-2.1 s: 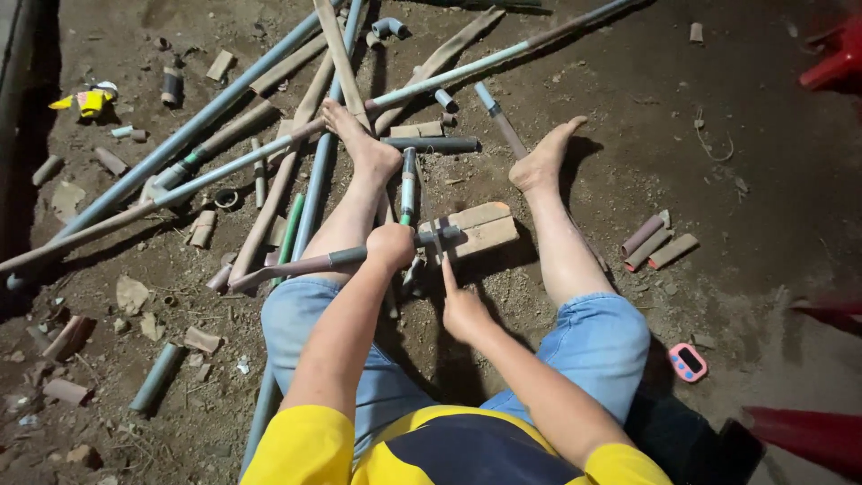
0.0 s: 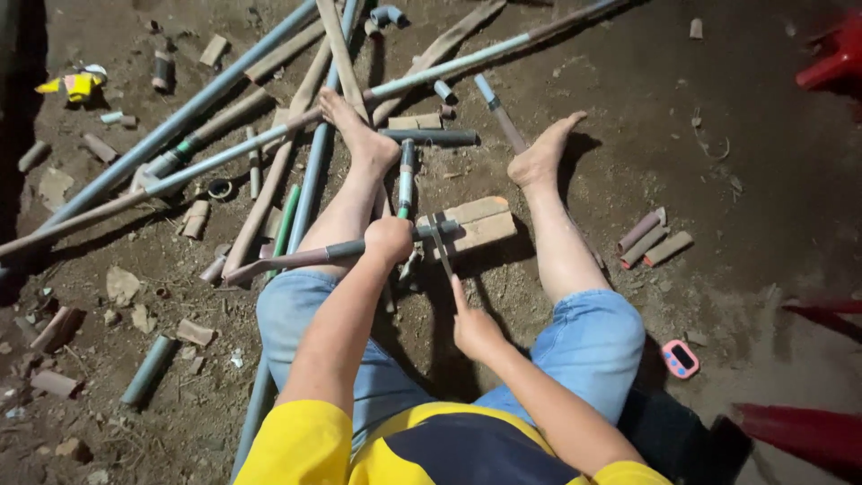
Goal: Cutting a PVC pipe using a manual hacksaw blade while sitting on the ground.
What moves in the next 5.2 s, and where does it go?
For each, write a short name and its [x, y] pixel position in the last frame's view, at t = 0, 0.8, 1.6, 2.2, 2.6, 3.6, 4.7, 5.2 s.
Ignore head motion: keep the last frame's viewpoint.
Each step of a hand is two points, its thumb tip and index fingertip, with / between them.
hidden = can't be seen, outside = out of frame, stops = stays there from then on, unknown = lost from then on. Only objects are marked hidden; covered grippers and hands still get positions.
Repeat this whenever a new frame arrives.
grey and maroon PVC pipe with green branch: [350, 249] [355, 240] [351, 243] [352, 246] [360, 272] [353, 248] stops
saw blade with black handle: [447, 267] [435, 208] [451, 274] [452, 279] [444, 255] [443, 234] [453, 268] [457, 279]
left hand: [324, 89]/[321, 101] [409, 235]/[407, 236] [403, 238]/[403, 239] [356, 149]/[353, 148] [348, 115]/[337, 120] [405, 238]/[402, 241] stops
right hand: [458, 319]/[457, 275] [449, 277]/[449, 236] [462, 333]/[460, 290] [465, 339]/[464, 292] [454, 313]/[453, 269] [457, 304]/[459, 259] [465, 328]/[469, 284] [466, 340]/[470, 297]

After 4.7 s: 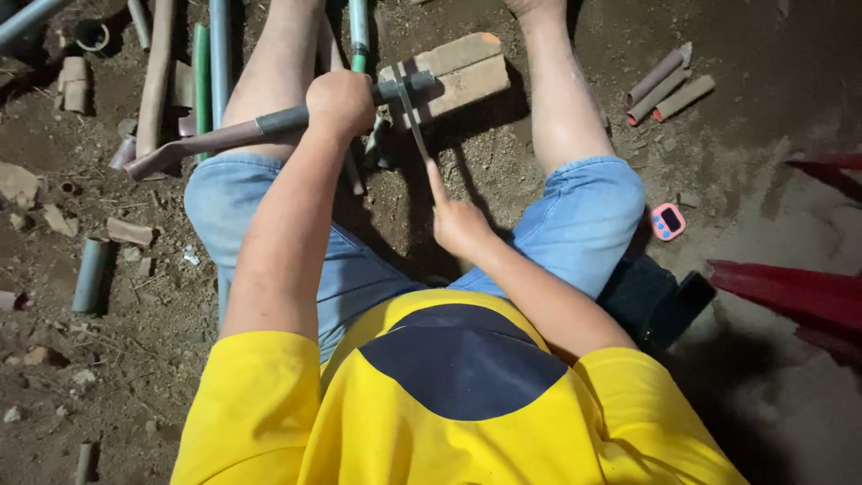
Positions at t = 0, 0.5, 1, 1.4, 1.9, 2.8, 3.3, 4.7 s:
saw blade with black handle: [419, 139] [424, 153] [412, 128] [396, 77] [402, 102] [417, 145] [402, 98] [423, 146]
right hand: [437, 208]/[438, 158] [439, 220]/[441, 173] [428, 205]/[430, 155] [416, 165]/[414, 112] [425, 179]/[420, 126] [426, 217]/[428, 163] [420, 188]/[419, 131] [437, 218]/[441, 169]

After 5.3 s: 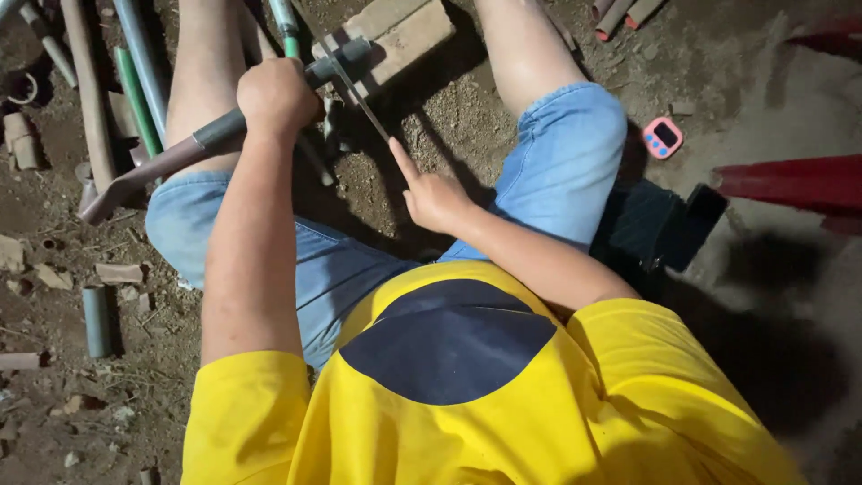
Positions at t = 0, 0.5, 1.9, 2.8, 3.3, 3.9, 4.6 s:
saw blade with black handle: [374, 120] [366, 109] [358, 107] [336, 77] [344, 95] [381, 104] [390, 120]
left hand: [297, 97]/[291, 90] [293, 89]/[291, 86] [290, 87]/[295, 95] [292, 98]/[292, 101] [291, 95]/[288, 97] [284, 81]/[285, 85] [322, 109]/[295, 100]
right hand: [407, 187]/[397, 132] [400, 183]/[390, 122] [396, 180]/[382, 118] [379, 164]/[366, 101] [382, 173]/[371, 112] [411, 177]/[409, 128] [422, 168]/[415, 130]

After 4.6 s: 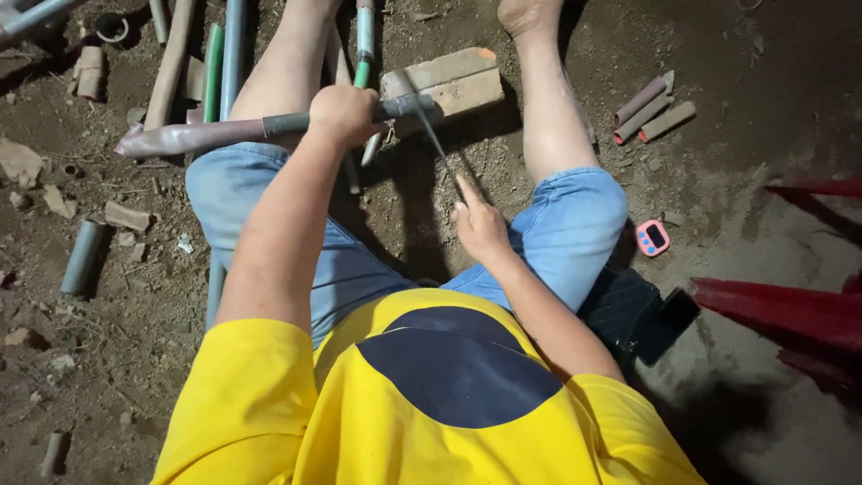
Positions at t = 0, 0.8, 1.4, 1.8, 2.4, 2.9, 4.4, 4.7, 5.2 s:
saw blade with black handle: [443, 155] [427, 146] [427, 146] [428, 146] [431, 148] [407, 98] [436, 155] [411, 101] [431, 147]
left hand: [381, 127]/[359, 112] [365, 105]/[366, 109] [373, 111]/[363, 112] [368, 113]/[364, 115] [367, 113]/[364, 116] [366, 112]/[363, 115] [368, 114]/[367, 117] [367, 112]/[366, 118] [365, 107]/[364, 112]
right hand: [458, 204]/[462, 170] [446, 212]/[448, 165] [444, 215]/[444, 163] [449, 213]/[445, 160] [451, 215]/[450, 164] [435, 185]/[428, 125] [452, 225]/[455, 178] [433, 185]/[430, 128] [448, 208]/[456, 159]

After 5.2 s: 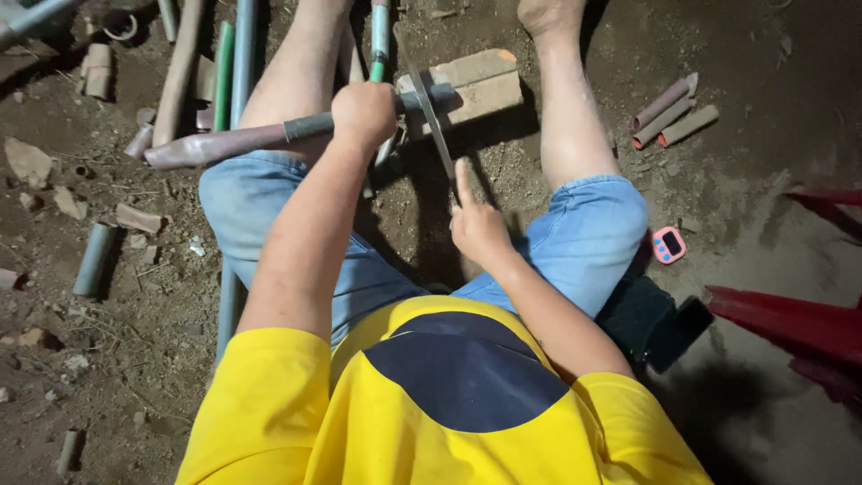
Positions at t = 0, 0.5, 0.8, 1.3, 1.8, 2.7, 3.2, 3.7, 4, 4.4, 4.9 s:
saw blade with black handle: [443, 148] [569, 126] [546, 123] [445, 144] [431, 108] [443, 148] [424, 126] [415, 104] [436, 159] [419, 122] [409, 98]
right hand: [460, 210]/[469, 160] [502, 179]/[521, 158] [492, 179]/[498, 160] [462, 207]/[465, 159] [452, 195]/[446, 134] [466, 220]/[462, 166] [449, 205]/[442, 148] [436, 178]/[433, 120] [457, 232]/[459, 183] [441, 201]/[437, 145] [429, 180]/[426, 120]

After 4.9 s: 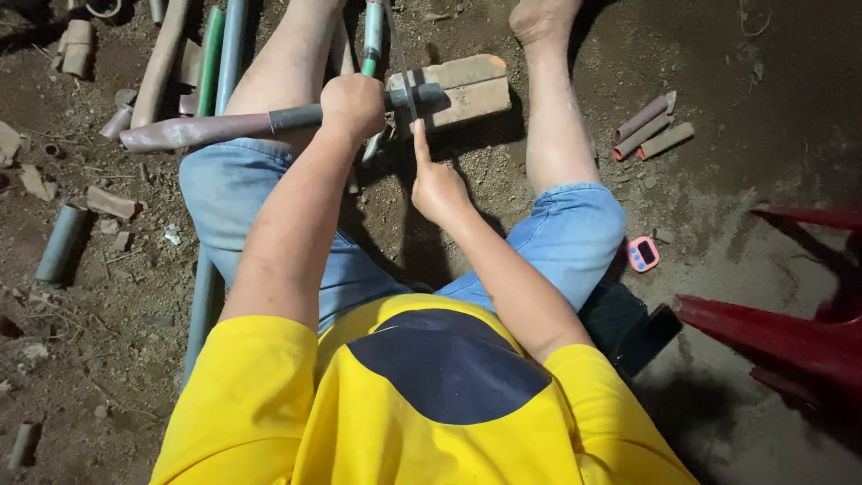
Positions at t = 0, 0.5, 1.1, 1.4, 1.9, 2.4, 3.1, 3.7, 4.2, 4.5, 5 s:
grey and maroon PVC pipe with green branch: [303, 116] [311, 117] [306, 118] [305, 124] [306, 121] [310, 123] [346, 164] [365, 174] [225, 151] [243, 123] [310, 142]
saw blade with black handle: [411, 101] [421, 112] [425, 127] [426, 141] [419, 120] [464, 174] [521, 185] [547, 205] [531, 213] [540, 208] [513, 208]
left hand: [364, 108]/[362, 110] [371, 102]/[367, 110] [370, 100]/[370, 108] [367, 108]/[366, 114] [368, 106]/[367, 110] [382, 121]/[375, 115] [437, 142]/[428, 116] [440, 151]/[459, 116] [454, 117]/[414, 107] [462, 122]/[434, 111] [432, 122]/[421, 107]
right hand: [427, 182]/[426, 123] [440, 194]/[439, 138] [439, 205]/[437, 146] [444, 217]/[441, 162] [438, 199]/[433, 146] [471, 240]/[477, 194] [508, 255]/[531, 224] [525, 278]/[549, 244] [513, 272]/[538, 239] [521, 271]/[545, 240] [511, 273]/[524, 238]

